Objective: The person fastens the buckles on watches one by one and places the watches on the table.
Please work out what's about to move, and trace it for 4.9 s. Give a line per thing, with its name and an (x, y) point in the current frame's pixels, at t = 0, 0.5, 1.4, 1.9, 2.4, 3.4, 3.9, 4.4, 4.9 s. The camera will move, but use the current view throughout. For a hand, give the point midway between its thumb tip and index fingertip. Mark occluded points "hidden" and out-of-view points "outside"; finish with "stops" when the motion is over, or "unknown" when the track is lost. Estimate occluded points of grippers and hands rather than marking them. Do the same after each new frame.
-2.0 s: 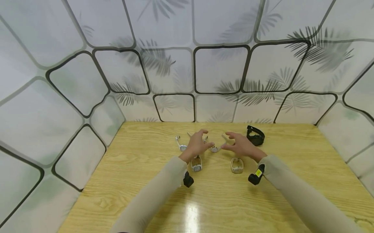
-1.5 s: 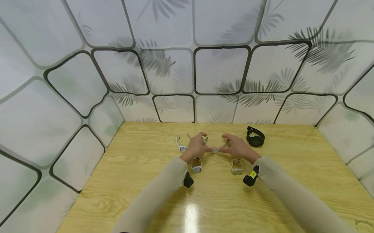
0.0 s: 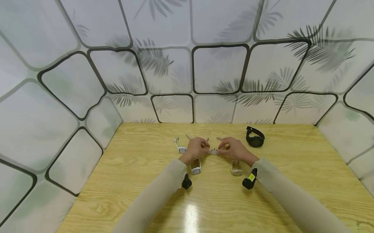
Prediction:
small round-faced watch with white strap: (214, 150) (215, 149) (216, 148) (216, 148) (217, 150) (216, 154) stops
left hand: (210, 150) (210, 147) (212, 143) (211, 141) stops
right hand: (218, 151) (218, 144) (220, 142) (222, 141) (224, 138) (222, 140) (222, 141) (222, 142) (221, 144)

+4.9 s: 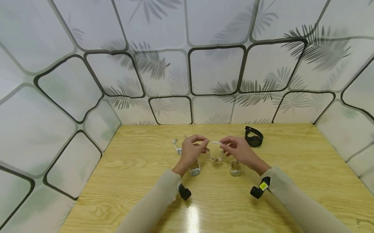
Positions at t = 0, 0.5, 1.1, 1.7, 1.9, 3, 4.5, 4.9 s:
small round-faced watch with white strap: (216, 157) (217, 157) (216, 157) (214, 155) (214, 155) (213, 152) (211, 148) (211, 147)
right hand: (219, 145) (218, 144) (217, 144) (216, 147) (216, 146) (215, 146) (209, 135) (213, 132)

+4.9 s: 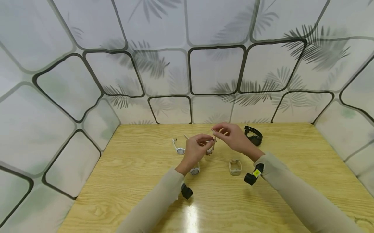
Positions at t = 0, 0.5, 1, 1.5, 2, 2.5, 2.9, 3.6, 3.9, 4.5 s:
right hand: (212, 132) (216, 131) (217, 132) (218, 132) (218, 131) (218, 131) (218, 133) (216, 135) (217, 135) (216, 139)

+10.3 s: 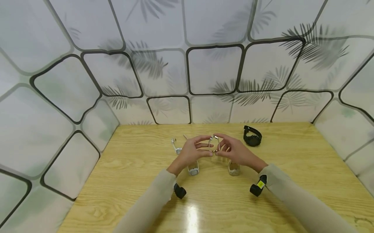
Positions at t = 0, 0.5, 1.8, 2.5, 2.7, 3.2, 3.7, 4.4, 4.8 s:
left hand: (212, 144) (212, 143) (212, 141) (213, 142) (213, 142) (212, 141) (212, 141) (205, 135) (198, 135)
right hand: (214, 144) (214, 143) (214, 142) (215, 142) (215, 142) (215, 141) (215, 141) (217, 136) (218, 135)

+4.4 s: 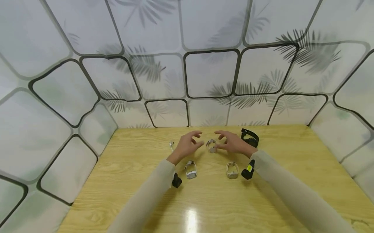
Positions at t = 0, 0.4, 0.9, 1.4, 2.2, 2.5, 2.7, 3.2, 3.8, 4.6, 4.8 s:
left hand: (203, 137) (196, 137) (186, 137) (177, 137) (172, 137) (170, 138) (170, 137) (168, 138) (169, 142) (172, 147) (172, 147)
right hand: (214, 139) (215, 137) (217, 139) (218, 139) (219, 139) (218, 139) (218, 138) (216, 135) (202, 134) (185, 143) (183, 144)

